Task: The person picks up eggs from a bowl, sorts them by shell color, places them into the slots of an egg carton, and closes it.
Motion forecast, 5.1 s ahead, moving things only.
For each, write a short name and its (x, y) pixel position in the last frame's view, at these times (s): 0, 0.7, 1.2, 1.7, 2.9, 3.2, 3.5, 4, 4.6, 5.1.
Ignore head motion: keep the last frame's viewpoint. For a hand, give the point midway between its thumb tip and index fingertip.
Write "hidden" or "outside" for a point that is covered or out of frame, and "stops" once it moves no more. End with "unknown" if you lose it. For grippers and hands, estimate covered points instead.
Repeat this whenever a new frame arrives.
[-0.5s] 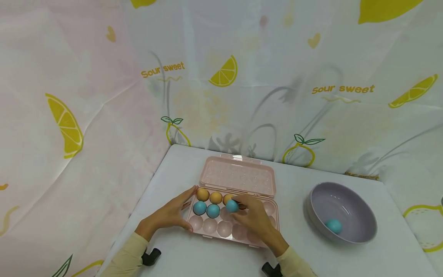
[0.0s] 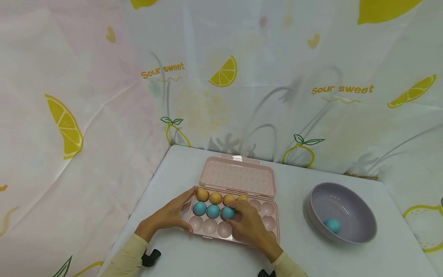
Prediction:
blue egg: (333, 225) (333, 225) (333, 225) hidden (324, 216) (323, 216) (323, 216) (322, 210) (306, 195) (277, 195)
right hand: (223, 214) (224, 214) (235, 208) (283, 195) (319, 216) (318, 217) (317, 217) (317, 214) (300, 197) (272, 197)

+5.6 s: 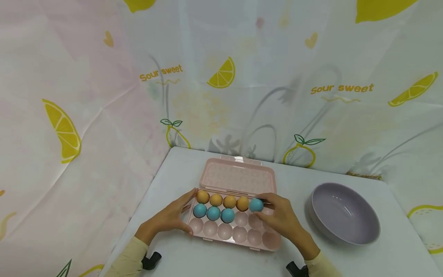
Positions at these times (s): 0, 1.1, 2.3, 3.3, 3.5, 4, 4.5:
blue egg: (256, 205) (241, 217) (242, 219) (242, 219) (242, 219) (242, 219) hidden
pink egg carton with hinged lid: (237, 199) (237, 199) (237, 199) (237, 195) (238, 196) (237, 202) (236, 217)
right hand: (251, 207) (236, 219) (273, 177) (272, 174) (275, 170) (287, 184) (269, 224)

